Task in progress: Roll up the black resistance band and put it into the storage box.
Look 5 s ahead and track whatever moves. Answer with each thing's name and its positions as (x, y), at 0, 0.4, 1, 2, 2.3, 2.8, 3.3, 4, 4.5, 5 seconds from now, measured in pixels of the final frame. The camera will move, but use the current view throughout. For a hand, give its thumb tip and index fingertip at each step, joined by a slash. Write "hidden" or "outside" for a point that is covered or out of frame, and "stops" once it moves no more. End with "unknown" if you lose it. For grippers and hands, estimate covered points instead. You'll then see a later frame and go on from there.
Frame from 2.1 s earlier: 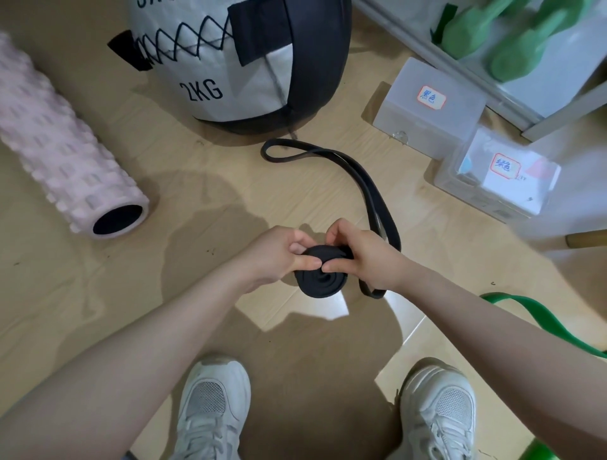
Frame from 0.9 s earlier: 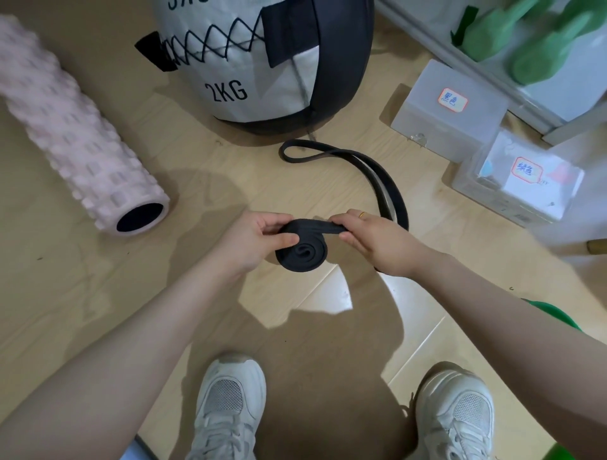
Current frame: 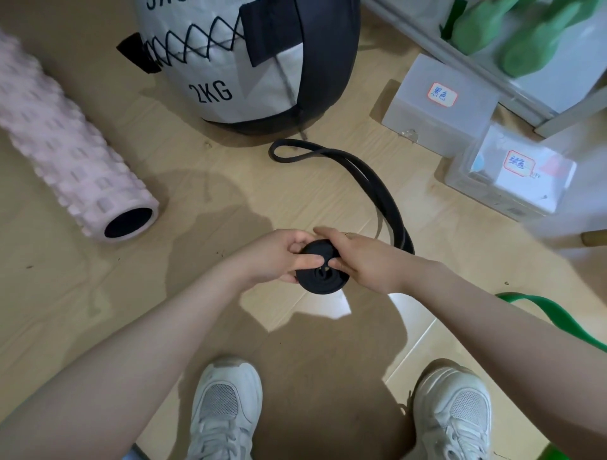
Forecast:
black resistance band: (322, 269) (319, 257) (307, 240) (305, 278) (300, 275) (294, 239) (297, 300) (302, 271) (311, 274) (337, 271)
left hand: (325, 256)/(330, 246) (319, 246)/(323, 238) (299, 225)/(301, 217) (310, 259)/(318, 250) (306, 260)/(314, 249) (279, 222)/(287, 214) (308, 280)/(309, 274) (301, 259)/(309, 247) (312, 260)/(322, 250) (342, 259)/(354, 250)
right hand: (326, 256)/(312, 224) (321, 249)/(320, 216) (318, 230)/(314, 218) (307, 268)/(298, 240) (327, 272)/(333, 261) (302, 231)/(302, 203) (296, 287)/(290, 230) (304, 264)/(313, 259) (369, 255)/(359, 248) (355, 293)/(366, 261)

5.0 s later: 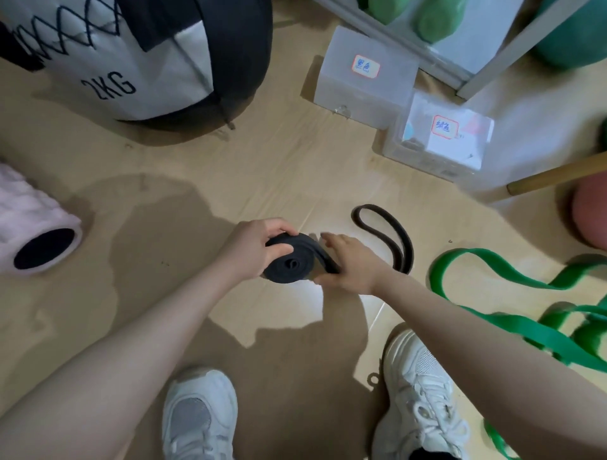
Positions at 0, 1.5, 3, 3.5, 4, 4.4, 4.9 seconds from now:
black resistance band: (289, 260) (276, 248) (270, 253) (267, 240) (277, 254) (259, 231) (274, 244)
left hand: (291, 248)/(301, 237) (261, 244)/(266, 231) (259, 241)/(270, 224) (246, 236)/(250, 225) (273, 243)/(270, 226) (242, 221)/(247, 210) (258, 249)/(258, 230)
right hand: (310, 278)/(318, 244) (274, 237)/(277, 226) (273, 249)/(278, 230) (274, 226)/(275, 215) (275, 239)/(274, 231) (275, 215)/(278, 216) (278, 229)/(275, 219)

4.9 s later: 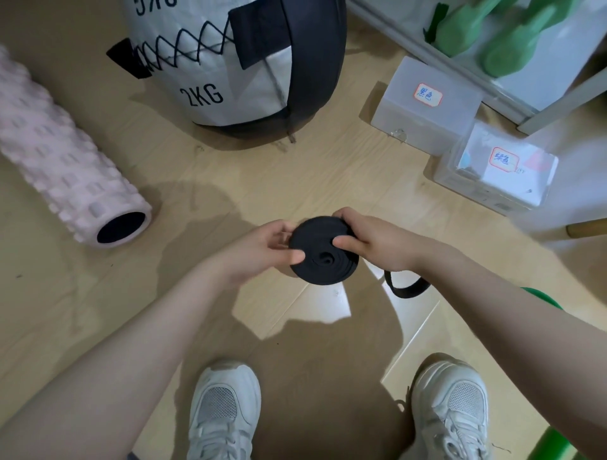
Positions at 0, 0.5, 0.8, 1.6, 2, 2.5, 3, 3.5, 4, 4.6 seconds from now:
black resistance band: (323, 250) (322, 236) (321, 220) (338, 262) (315, 268) (319, 248) (330, 249) (322, 256) (300, 231) (292, 202)
left hand: (308, 253)/(311, 235) (303, 230)/(310, 216) (301, 219)/(304, 209) (347, 237)/(349, 235) (331, 250)/(336, 248) (315, 220)/(322, 214) (323, 222)/(322, 216) (326, 236)/(327, 217) (294, 205)/(290, 196) (281, 169)/(273, 159)
right hand: (329, 237)/(327, 228) (343, 217)/(340, 220) (339, 208)/(334, 197) (343, 252)/(338, 232) (346, 245)/(337, 237) (340, 224)/(333, 209) (350, 232)/(348, 220) (330, 234)/(342, 215) (318, 199)/(313, 191) (310, 189)/(309, 154)

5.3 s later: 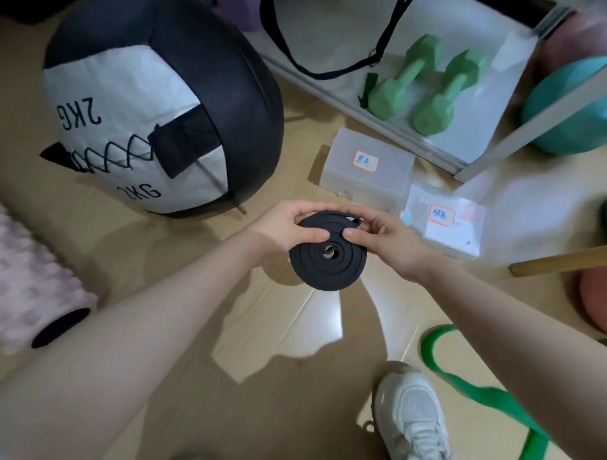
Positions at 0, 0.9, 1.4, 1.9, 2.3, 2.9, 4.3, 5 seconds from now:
black resistance band: (328, 251) (333, 241) (320, 282) (327, 256) (336, 267) (361, 254) (353, 239) (350, 241)
frosted plastic storage box: (366, 171) (358, 178) (331, 232) (351, 215) (355, 218) (358, 210) stops
left hand: (328, 235)/(342, 207) (321, 229)/(320, 204) (307, 268)/(302, 244) (317, 240)/(322, 214) (327, 251)/(335, 228) (357, 232)/(357, 218) (343, 249)/(334, 242) (322, 271)/(319, 264)
right hand: (343, 231)/(332, 210) (379, 207)/(368, 195) (353, 228)/(349, 215) (367, 152)/(355, 140) (356, 181)/(348, 143) (357, 236)/(355, 219) (350, 262)/(361, 234) (358, 238)/(361, 235)

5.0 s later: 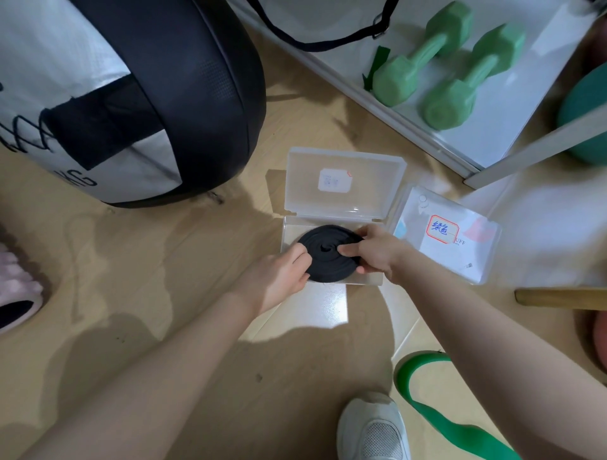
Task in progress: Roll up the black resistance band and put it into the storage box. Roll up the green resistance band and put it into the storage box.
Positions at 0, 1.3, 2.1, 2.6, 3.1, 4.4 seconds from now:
black resistance band: (327, 252) (326, 242) (324, 235) (329, 217) (336, 194) (336, 194)
frosted plastic storage box: (339, 218) (329, 209) (326, 203) (338, 184) (345, 162) (345, 162)
green resistance band: (451, 430) (451, 430) (451, 430) (451, 430) (451, 430) outside
left hand: (293, 282)/(288, 275) (320, 261)/(310, 250) (311, 278)/(307, 240) (300, 239)/(308, 219) (308, 222)/(315, 193) (350, 389)/(391, 378)
right hand: (338, 249)/(344, 244) (329, 265)/(340, 225) (326, 257)/(341, 215) (372, 262)/(366, 245) (365, 248)/(364, 216) (373, 407)/(372, 396)

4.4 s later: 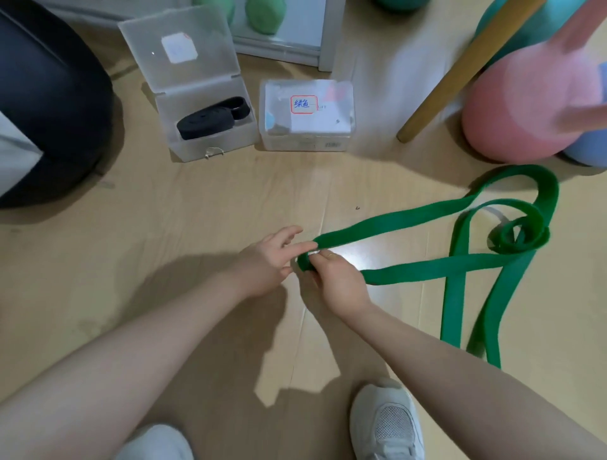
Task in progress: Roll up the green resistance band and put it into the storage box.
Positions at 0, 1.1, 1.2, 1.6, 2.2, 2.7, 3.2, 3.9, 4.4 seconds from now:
green resistance band: (460, 263) (253, 258) (240, 252) (217, 269) outside outside outside (37, 319) (67, 299)
left hand: (287, 264)/(316, 239) (95, 317)/(92, 281) (127, 317)/(128, 285) (147, 295)/(147, 288) (46, 241)/(31, 209) outside (40, 262)/(56, 247) outside outside
right hand: (308, 265)/(308, 261) (180, 288)/(183, 284) (193, 282)/(196, 282) (177, 289)/(167, 267) outside (113, 225)/(112, 228) (16, 227)/(21, 233) (179, 287)/(185, 283) (192, 280)/(178, 258)

